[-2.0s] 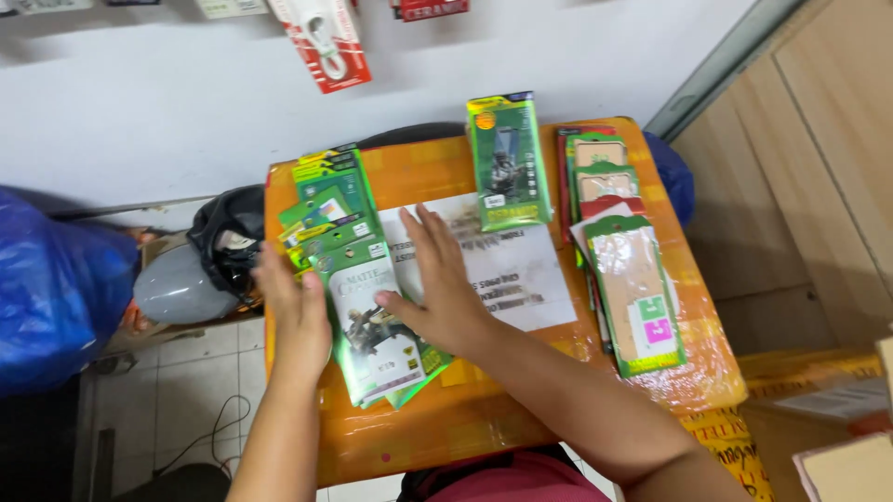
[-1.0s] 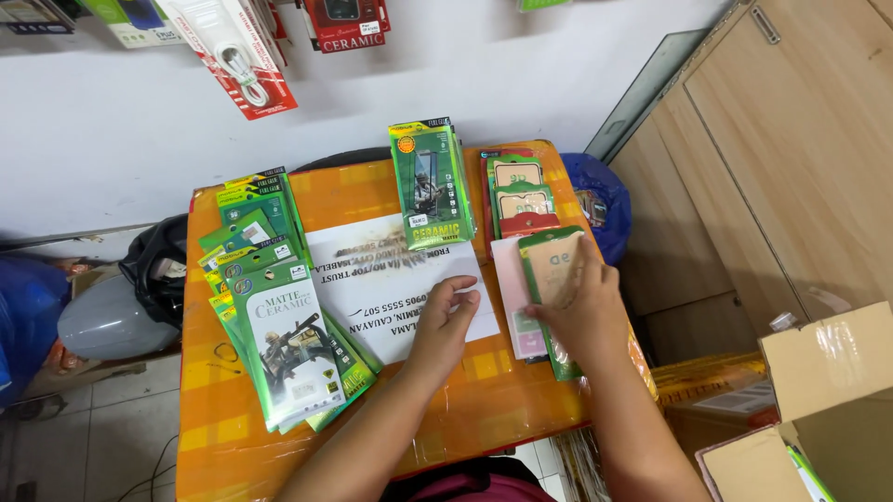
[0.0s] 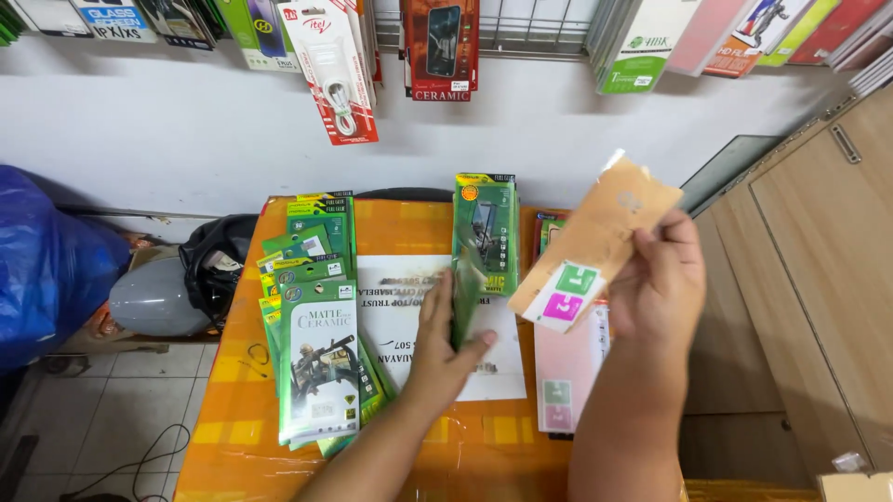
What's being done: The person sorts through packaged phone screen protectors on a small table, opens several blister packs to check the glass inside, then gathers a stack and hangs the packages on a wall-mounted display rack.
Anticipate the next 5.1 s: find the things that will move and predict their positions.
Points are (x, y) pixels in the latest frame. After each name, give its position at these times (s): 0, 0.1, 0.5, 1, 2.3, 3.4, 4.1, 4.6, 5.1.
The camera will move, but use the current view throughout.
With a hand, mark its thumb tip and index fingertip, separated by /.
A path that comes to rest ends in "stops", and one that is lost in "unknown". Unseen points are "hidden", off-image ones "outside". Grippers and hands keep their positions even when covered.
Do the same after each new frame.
green ceramic screen protector package: (466, 296) (478, 294) (488, 300) (474, 299) (487, 301) (485, 297) (455, 286) (419, 287) (419, 287)
tan screen protector with green and pink wipes: (596, 244) (600, 254) (595, 229) (564, 227) hidden hidden hidden hidden hidden
left hand: (486, 329)/(444, 264) (502, 342)/(443, 269) (507, 349)/(446, 282) (503, 339)/(429, 281) (503, 347)/(444, 282) (511, 344)/(444, 277) (481, 329)/(442, 289) (496, 331)/(485, 287) (497, 327)/(479, 285)
right hand: (647, 232)/(653, 212) (654, 248)/(666, 221) (636, 247)/(665, 256) (601, 254)/(639, 202) (498, 305)/(516, 276) (512, 292)/(502, 270) (478, 268)/(481, 248) (474, 264)/(524, 215) (484, 274)/(527, 227)

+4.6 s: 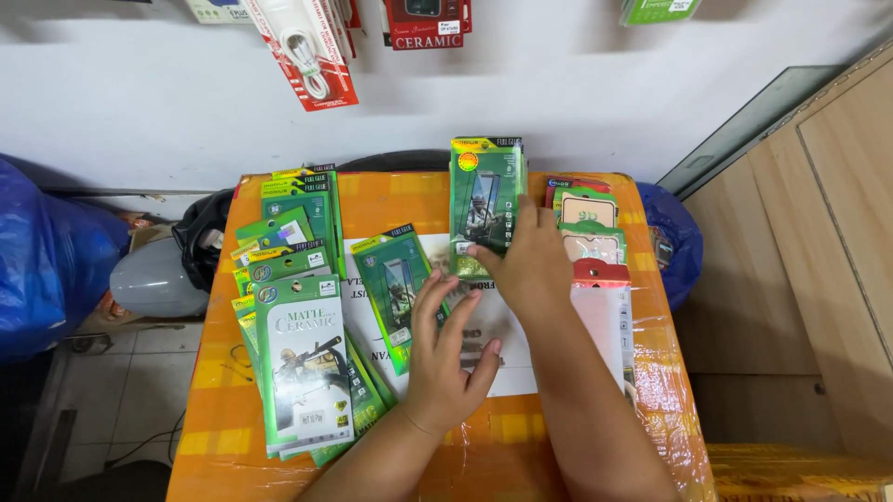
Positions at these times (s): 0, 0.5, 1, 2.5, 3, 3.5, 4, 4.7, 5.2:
green ceramic screen protector package: (487, 205) (491, 213) (489, 218) (480, 299) (537, 328) (522, 324) stops
black-edged screen protector with blue stickers: hidden hidden hidden (517, 285) (724, 198) (587, 222) (600, 221) (526, 275) hidden
left hand: (492, 340)/(476, 293) (494, 336)/(468, 292) (494, 337)/(445, 258) (441, 346)/(520, 306) (460, 408)/(549, 333) (438, 393)/(542, 340) (428, 384)/(539, 339) (422, 388)/(528, 330) (434, 387)/(537, 343)
right hand: (470, 255)/(527, 195) (484, 263)/(532, 207) (488, 268)/(527, 221) (547, 253)/(565, 238) (783, 213)/(806, 206) (631, 224)/(662, 205) (660, 208)/(716, 160) (720, 243)/(647, 192) (540, 290)/(545, 262)

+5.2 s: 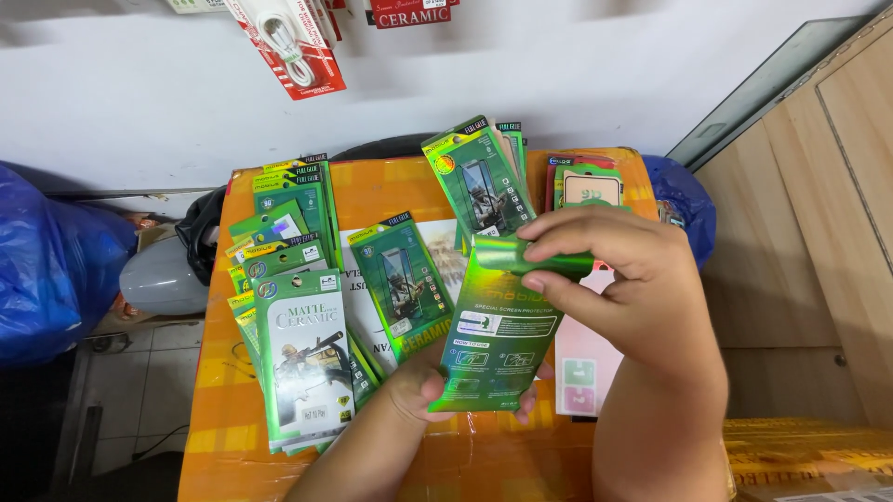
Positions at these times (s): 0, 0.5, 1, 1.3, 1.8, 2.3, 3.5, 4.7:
green ceramic screen protector package: (502, 325) (501, 330) (501, 328) (506, 332) (509, 341) (514, 347) (407, 251) (402, 256)
green ceramic screen protector package: (481, 188) (481, 188) (481, 188) (481, 188) (481, 188) (481, 188) (481, 189) (490, 323)
left hand: (425, 385)/(534, 333) (426, 396)/(540, 339) (419, 389)/(532, 333) (422, 395)/(534, 329) (417, 410)/(535, 335) (426, 433)/(532, 377) (476, 307)/(390, 252) (469, 413)/(527, 328)
right hand: (531, 281)/(535, 251) (574, 264)/(545, 252) (587, 238)/(569, 204) (539, 286)/(537, 245) (536, 308)/(533, 261) (546, 331)/(538, 276) (499, 233)/(522, 176) (527, 286)/(519, 244)

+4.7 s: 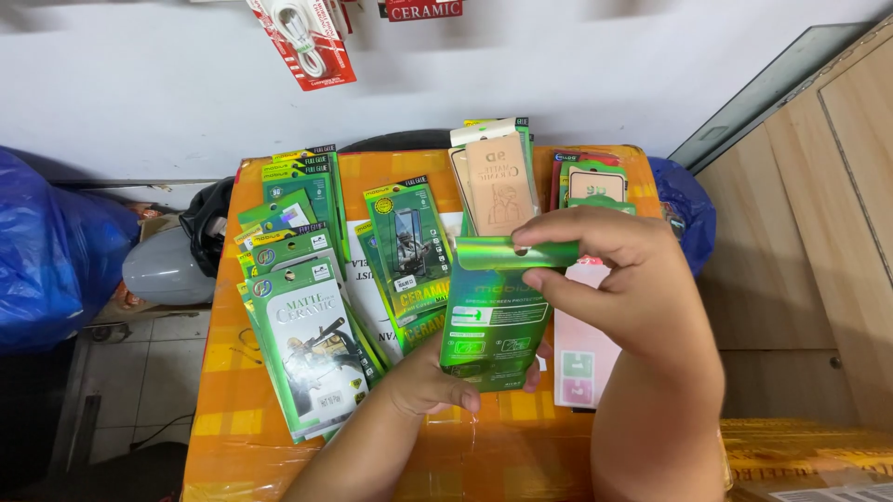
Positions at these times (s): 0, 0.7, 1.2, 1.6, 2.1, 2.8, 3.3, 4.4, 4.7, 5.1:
green ceramic screen protector package: (500, 314) (496, 306) (500, 310) (469, 282) (427, 248) (473, 319) (474, 326) (485, 334) (484, 339) (470, 340)
left hand: (472, 405)/(530, 323) (473, 423)/(524, 328) (474, 424)/(529, 325) (454, 340)/(469, 261) (455, 301)/(399, 249) (415, 399)/(515, 303) (392, 292)/(514, 294) (438, 317)/(520, 306) (443, 321)/(528, 323) (414, 301)/(515, 309)
right hand: (532, 281)/(526, 239) (523, 265)/(518, 237) (528, 271)/(527, 250) (485, 273)/(488, 230) (454, 252)/(451, 224) (526, 233)/(519, 218) (527, 271)/(496, 236) (529, 300)/(519, 264) (541, 305)/(529, 276) (547, 297)/(516, 253)

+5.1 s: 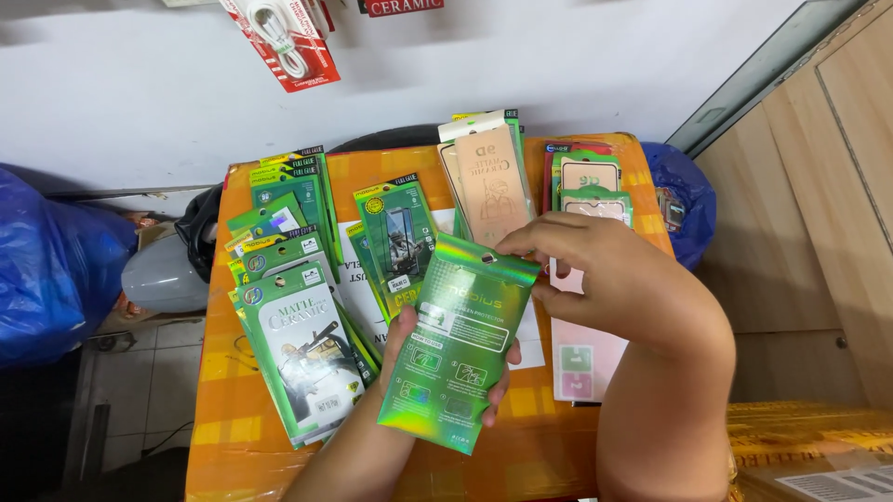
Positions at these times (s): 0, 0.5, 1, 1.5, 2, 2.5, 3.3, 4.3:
green ceramic screen protector package: (459, 343) (454, 341) (442, 317) (429, 315) (463, 338) (453, 348) (454, 341) (449, 357)
plain tan 9D screen protector: (491, 185) (491, 185) (491, 185) (498, 200) (565, 110) (484, 172) (453, 286) hidden
left hand: (402, 305)/(507, 308) (395, 309)/(504, 314) (409, 354)/(492, 313) (391, 338)/(470, 278) (416, 356)/(503, 308) (396, 357)/(504, 308) (393, 372)/(506, 315) (388, 365)/(500, 307)
right hand: (537, 295)/(502, 252) (539, 255)/(518, 240) (482, 235)/(539, 166) (548, 199)/(550, 174) (595, 162)/(593, 155) (531, 200)/(523, 201) (499, 294)/(494, 260) (477, 298)/(472, 276)

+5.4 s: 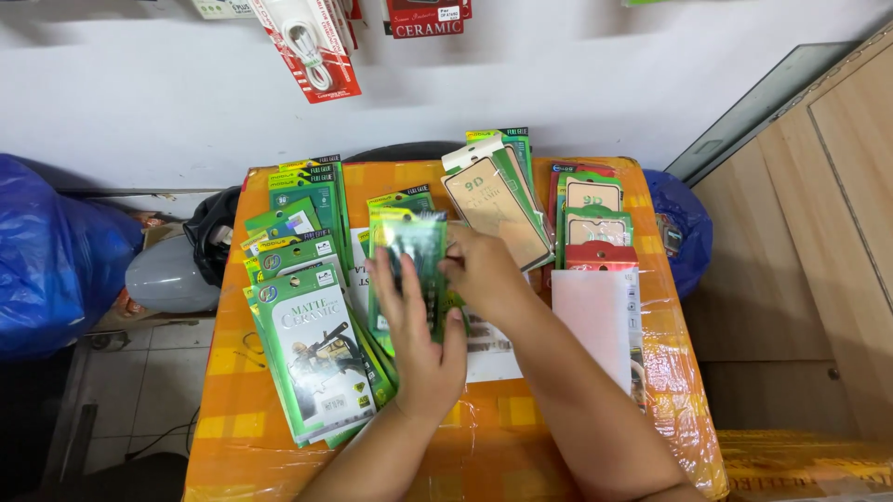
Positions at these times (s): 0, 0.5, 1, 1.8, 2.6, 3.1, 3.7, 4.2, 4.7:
dark green matte ceramic package: (501, 177) (500, 175) (447, 222) (511, 291) (498, 299) (504, 300) (530, 313) (530, 312) (518, 352)
black-edged tan 9D screen protector: (495, 212) (487, 213) (438, 230) (587, 104) (481, 129) (499, 124) (576, 152) (564, 153) (604, 216)
left hand: (444, 306)/(398, 254) (404, 278)/(466, 255) (407, 284)/(442, 254) (498, 351)/(517, 322) (491, 341)/(512, 323) (494, 345)/(512, 324) (502, 358)/(520, 337) (507, 359)/(526, 321) (468, 333)/(547, 339)
right hand: (443, 265)/(441, 240) (490, 264)/(525, 187) (478, 251)/(476, 208) (596, 176)/(594, 163) (533, 197)/(529, 163) (541, 194)/(537, 172) (614, 182)/(610, 167) (578, 200)/(588, 181) (629, 175)/(705, 88)

